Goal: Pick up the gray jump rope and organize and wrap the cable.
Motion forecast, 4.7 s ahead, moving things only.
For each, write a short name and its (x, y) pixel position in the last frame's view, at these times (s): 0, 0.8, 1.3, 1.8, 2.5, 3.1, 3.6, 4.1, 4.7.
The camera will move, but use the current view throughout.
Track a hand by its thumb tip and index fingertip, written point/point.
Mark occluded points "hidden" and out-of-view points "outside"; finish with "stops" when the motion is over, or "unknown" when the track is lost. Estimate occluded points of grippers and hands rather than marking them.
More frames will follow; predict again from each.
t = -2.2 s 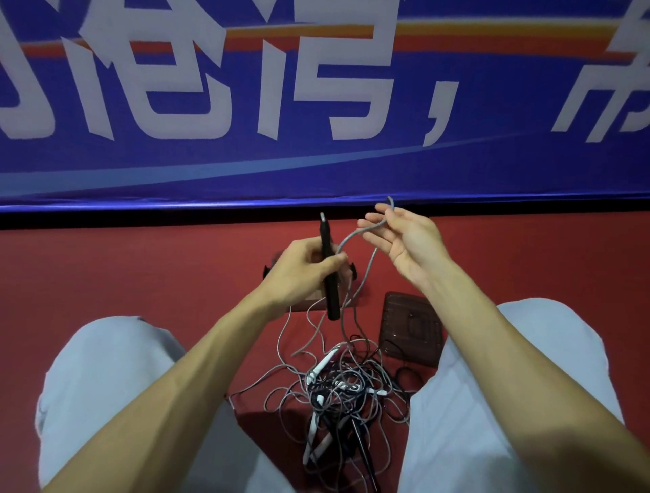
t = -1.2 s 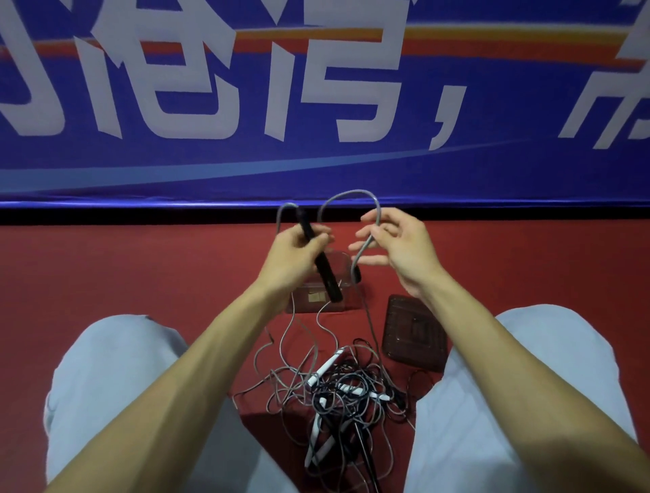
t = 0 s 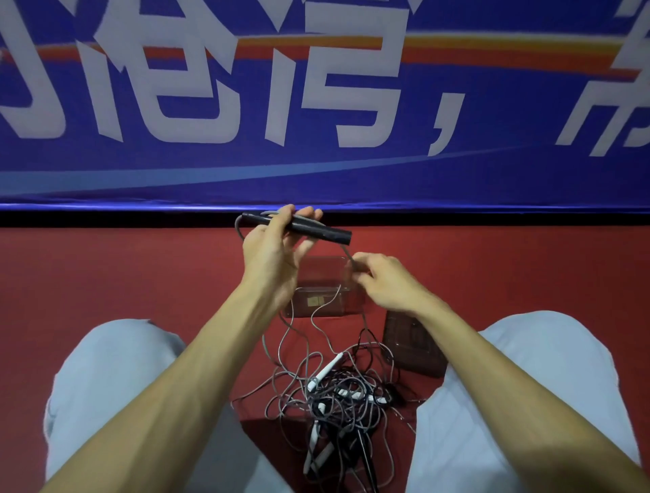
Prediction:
gray jump rope with black handles: (303, 228) (352, 272) (303, 224) (307, 247) (335, 262) (313, 263) (336, 267) (336, 269) (352, 255)
left hand: (293, 207)/(297, 213) (357, 256)/(365, 256) (295, 206)/(297, 205) (309, 228)/(313, 220) (344, 244)/(349, 245) (320, 240)/(324, 243) (342, 276)/(332, 281) (345, 271)/(352, 251) (356, 267)/(348, 271)
right hand: (354, 274)/(344, 277) (397, 211)/(395, 202) (345, 296)/(328, 290) (363, 239)/(356, 239) (368, 244)/(351, 251) (363, 264)/(358, 265) (372, 244)/(368, 243) (351, 244)/(371, 287) (389, 217)/(406, 234)

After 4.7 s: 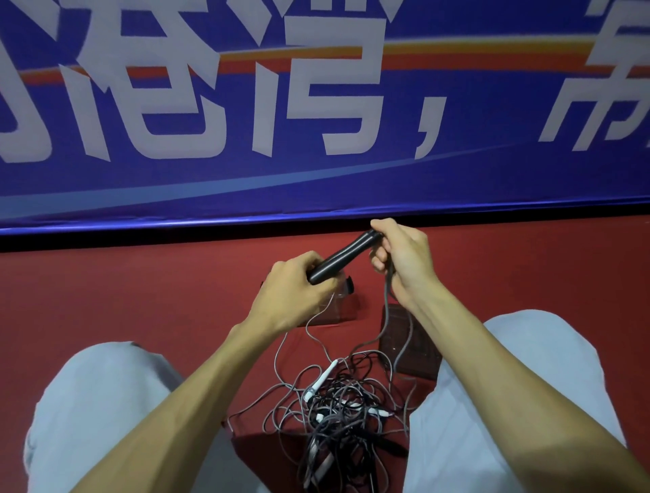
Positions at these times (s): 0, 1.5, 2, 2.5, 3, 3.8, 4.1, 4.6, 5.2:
gray jump rope with black handles: (335, 264) (301, 257) (343, 289) (296, 239) (307, 270) (330, 299) (339, 287) (334, 258) (306, 241)
left hand: (339, 276)/(332, 280) (314, 252)/(296, 261) (337, 282)/(334, 302) (277, 242)/(298, 253) (294, 256)/(288, 291) (323, 270)/(309, 293) (348, 296)/(333, 264) (324, 275)/(331, 235) (302, 248)/(302, 255)
right hand: (370, 224)/(386, 240) (343, 267)/(339, 277) (347, 257)/(365, 254) (323, 298)/(323, 303) (328, 286)/(318, 287) (329, 275)/(337, 283) (345, 259)/(354, 269) (369, 250)/(364, 256) (339, 310)/(335, 295)

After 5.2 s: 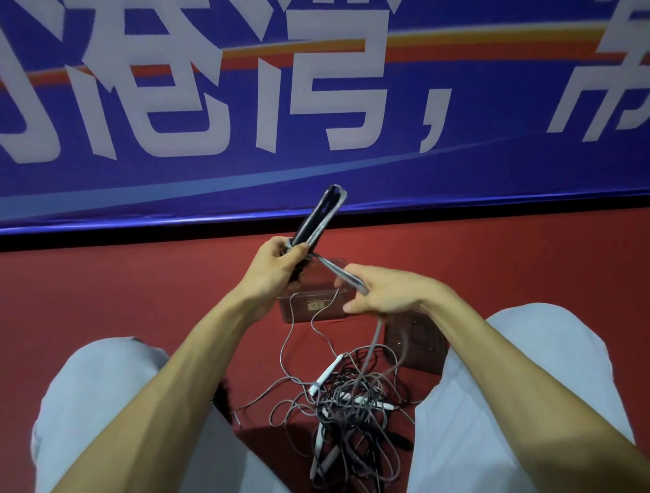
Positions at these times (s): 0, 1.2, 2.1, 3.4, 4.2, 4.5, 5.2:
gray jump rope with black handles: (309, 236) (346, 285) (302, 251) (322, 241) (315, 272) (329, 298) (332, 258)
left hand: (305, 243)/(305, 249) (330, 298)/(342, 295) (302, 258)/(296, 261) (306, 246)/(322, 211) (318, 283)/(306, 273) (323, 312)/(320, 301) (328, 263)/(336, 266)
right hand: (342, 304)/(338, 289) (345, 261)/(343, 253) (355, 287)/(342, 292) (345, 241)/(341, 264) (354, 284)/(333, 286) (335, 280)/(338, 274) (363, 239)/(356, 248)

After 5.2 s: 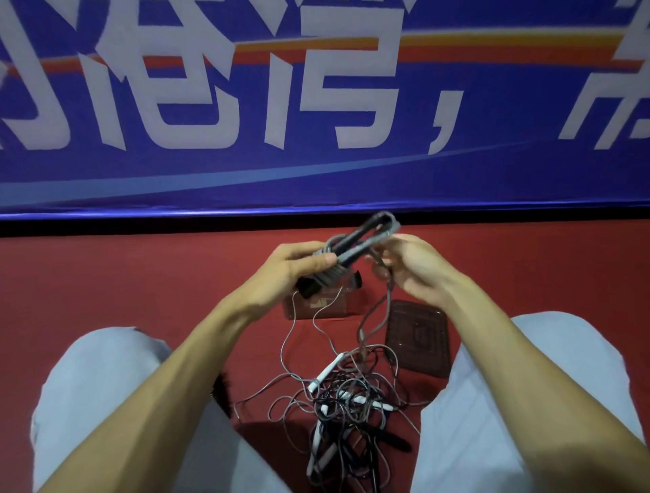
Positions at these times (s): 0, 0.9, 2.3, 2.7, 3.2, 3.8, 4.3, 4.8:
gray jump rope with black handles: (340, 256) (320, 257) (319, 237) (296, 236) (331, 295) (343, 281) (328, 264) (314, 270)
left hand: (336, 260)/(344, 264) (325, 263)/(309, 259) (317, 239)/(320, 202) (296, 234)/(291, 234) (324, 310)/(325, 288) (348, 285)/(348, 283) (325, 256)/(342, 247) (323, 262)/(316, 262)
right hand: (371, 238)/(364, 246) (357, 289)/(359, 293) (358, 265)/(364, 275) (358, 257)/(352, 242) (345, 264)/(346, 251) (358, 259)/(357, 261) (359, 295)/(353, 293) (373, 279)/(339, 279)

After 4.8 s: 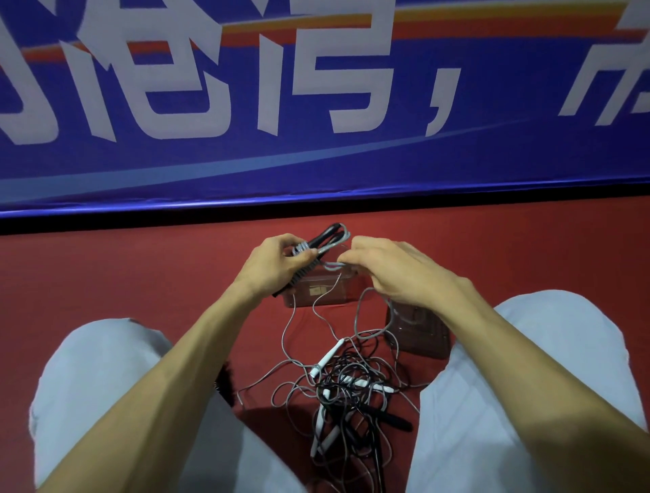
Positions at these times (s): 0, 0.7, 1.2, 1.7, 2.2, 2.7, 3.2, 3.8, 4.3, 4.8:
gray jump rope with black handles: (309, 256) (340, 285) (314, 249) (296, 250) (318, 287) (331, 287) (299, 253) (296, 251) (325, 296) (330, 271)
left hand: (318, 248)/(311, 248) (360, 298)/(341, 285) (318, 230)/(323, 220) (307, 233)/(302, 235) (325, 303)/(333, 280) (350, 295)/(353, 286) (307, 234)/(315, 245) (312, 248)/(308, 239) (332, 312)/(340, 299) (351, 276)/(357, 266)
right hand: (369, 263)/(335, 265) (343, 266)/(352, 261) (346, 276)/(350, 273) (359, 283)/(344, 274) (335, 282)/(340, 293) (346, 257)/(344, 264) (345, 242)/(343, 280) (339, 272)/(348, 276) (333, 268)/(345, 265) (352, 243)/(350, 250)

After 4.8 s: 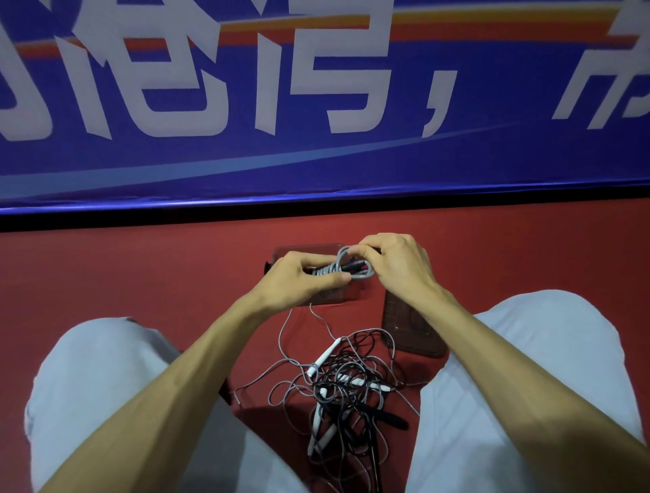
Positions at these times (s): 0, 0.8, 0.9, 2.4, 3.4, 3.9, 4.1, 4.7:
gray jump rope with black handles: (329, 269) (297, 256) (300, 252) (308, 269) (317, 270) (317, 273) (314, 279) (312, 286)
left hand: (350, 275)/(356, 265) (309, 229)/(312, 222) (316, 246)/(313, 233) (322, 235)/(332, 229) (326, 234)/(336, 233) (320, 225)/(335, 236) (325, 232)/(334, 244) (332, 244)/(341, 245)
right hand: (351, 242)/(349, 249) (341, 253)/(354, 276) (339, 266)/(346, 280) (354, 229)/(336, 227) (348, 225)/(345, 208) (346, 230)/(347, 221) (344, 236)/(341, 231) (335, 244)/(346, 245)

